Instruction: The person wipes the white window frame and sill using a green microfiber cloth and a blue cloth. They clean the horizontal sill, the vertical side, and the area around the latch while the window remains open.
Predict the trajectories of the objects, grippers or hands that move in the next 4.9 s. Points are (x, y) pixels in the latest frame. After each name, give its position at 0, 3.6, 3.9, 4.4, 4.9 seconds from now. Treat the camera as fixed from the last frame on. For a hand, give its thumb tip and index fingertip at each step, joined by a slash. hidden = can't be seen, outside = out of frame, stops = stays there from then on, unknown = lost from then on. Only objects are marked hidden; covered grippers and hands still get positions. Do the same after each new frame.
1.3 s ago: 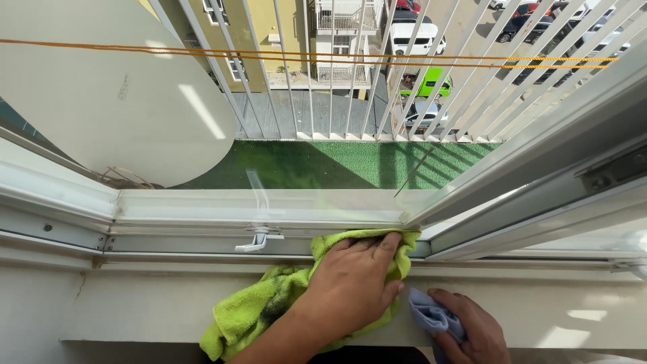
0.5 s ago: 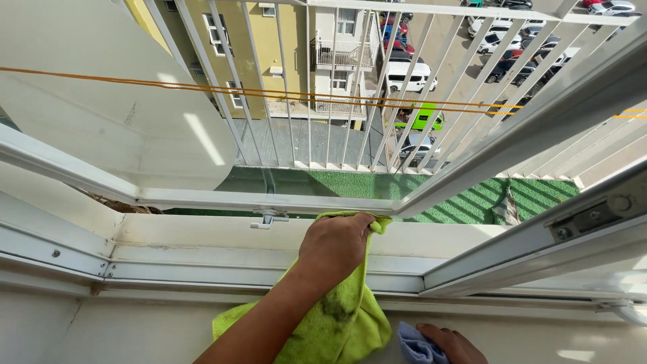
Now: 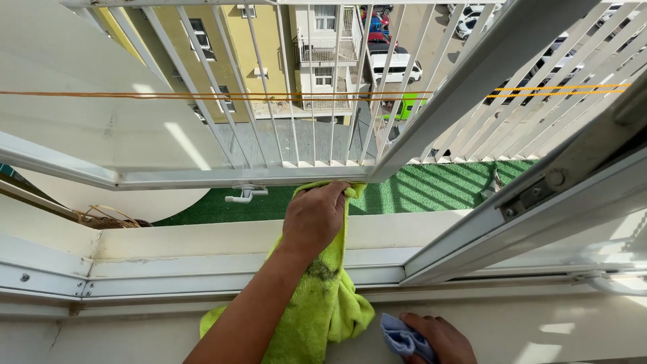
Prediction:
green microfiber cloth: (318, 293) (362, 240) (372, 226) (299, 265) (176, 290)
blue cloth: (404, 339) hidden hidden hidden (449, 303)
white-framed window sash with latch: (258, 86) (225, 28) (243, 53) stops
left hand: (343, 197)/(345, 189) (369, 178)/(390, 169) (385, 252)/(401, 237) (222, 266)/(235, 272) outside/(25, 240)

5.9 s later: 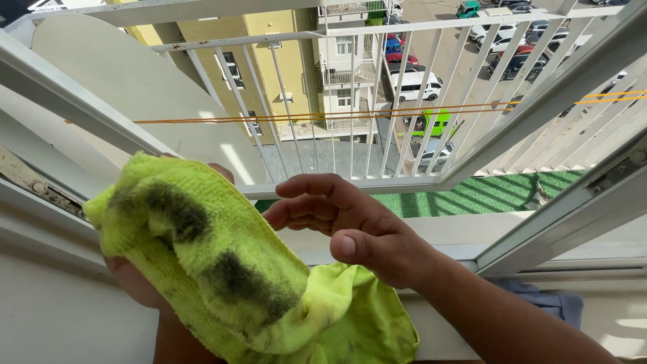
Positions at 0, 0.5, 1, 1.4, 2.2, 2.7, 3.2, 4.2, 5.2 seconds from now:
green microfiber cloth: (243, 273) (264, 236) (345, 262) (422, 263) (419, 260) (431, 248) (463, 220) (492, 180) (429, 253)
left hand: (193, 226)/(221, 201) (230, 218)/(253, 195) (295, 219)/(312, 197) (383, 339)/(372, 290) (414, 268)/(405, 254) (396, 253)/(411, 243) (432, 245)/(440, 227) (461, 242)/(467, 214) (419, 276)/(419, 259)
right hand: (334, 242)/(283, 192) (329, 272)/(298, 263) (426, 256)/(409, 242) (483, 248)/(477, 216) (486, 178)/(456, 175) (518, 167)/(485, 160) (612, 102)/(583, 84) (587, 62)/outside (445, 184)/(476, 157)

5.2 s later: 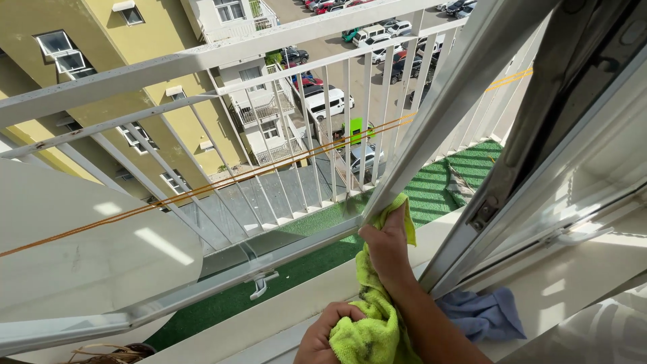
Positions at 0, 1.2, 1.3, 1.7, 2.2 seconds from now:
green microfiber cloth: (372, 308) (360, 320) (363, 317) (364, 318) (363, 323)
left hand: (369, 339)/(365, 318) (335, 328)/(344, 306) (338, 330)/(341, 305) (343, 331)/(345, 304) (337, 329)/(341, 306)
right hand: (364, 229)/(383, 193) (383, 241)/(374, 214) (385, 242)/(373, 216) (395, 242)/(386, 224) (391, 226)/(386, 202)

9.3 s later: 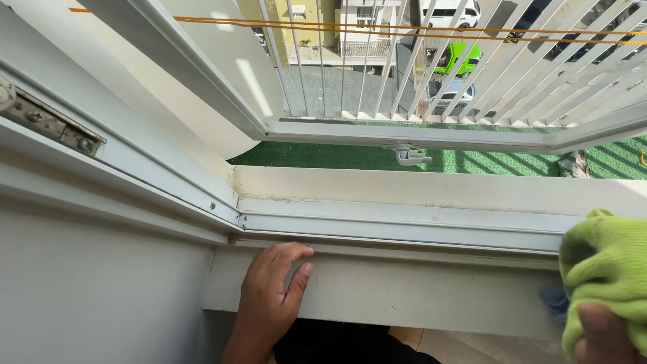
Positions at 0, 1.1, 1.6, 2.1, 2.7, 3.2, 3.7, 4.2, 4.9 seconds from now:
green microfiber cloth: (605, 278) (372, 249) (376, 248) (398, 254) (471, 264) (388, 247) (407, 255) (356, 272) (393, 292)
left hand: (307, 267)/(313, 256) (270, 263)/(276, 260) (271, 263)/(276, 263) (270, 262)/(276, 257) (276, 262)/(281, 256) (271, 261)/(277, 259) (275, 262)/(278, 260) (269, 263)/(275, 259) (293, 309)/(300, 305)
right hand: (536, 284)/(594, 221) (270, 231)/(279, 219) (268, 239)/(247, 221) (343, 256)/(315, 225) (446, 258)/(418, 229) (271, 241)/(267, 218) (326, 242)/(321, 224) (344, 204)/(328, 187) (373, 295)/(359, 261)

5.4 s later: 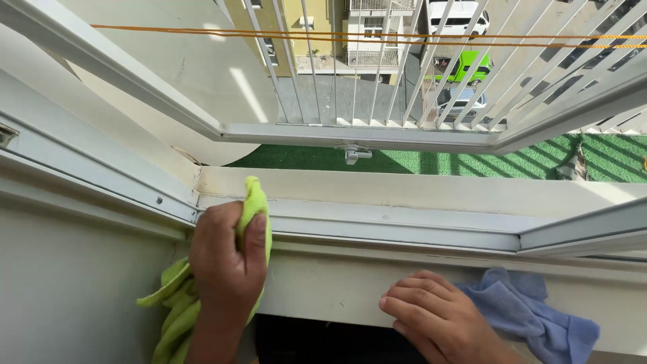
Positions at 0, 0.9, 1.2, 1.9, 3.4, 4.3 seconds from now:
green microfiber cloth: (207, 288) (308, 267) (290, 277) (375, 261) (288, 283) (265, 293)
blue cloth: (526, 313) (507, 309) (495, 306) (512, 311) (508, 307) (506, 308)
left hand: (250, 228)/(239, 218) (374, 256)/(374, 228) (277, 223)/(285, 210) (492, 255)/(484, 220) (277, 241)/(276, 206) (241, 234)/(256, 212)
right hand: (396, 320)/(385, 306) (493, 299)/(486, 286) (489, 295)/(482, 282) (491, 290)/(481, 276) (491, 284)/(482, 275) (491, 281)/(484, 272)

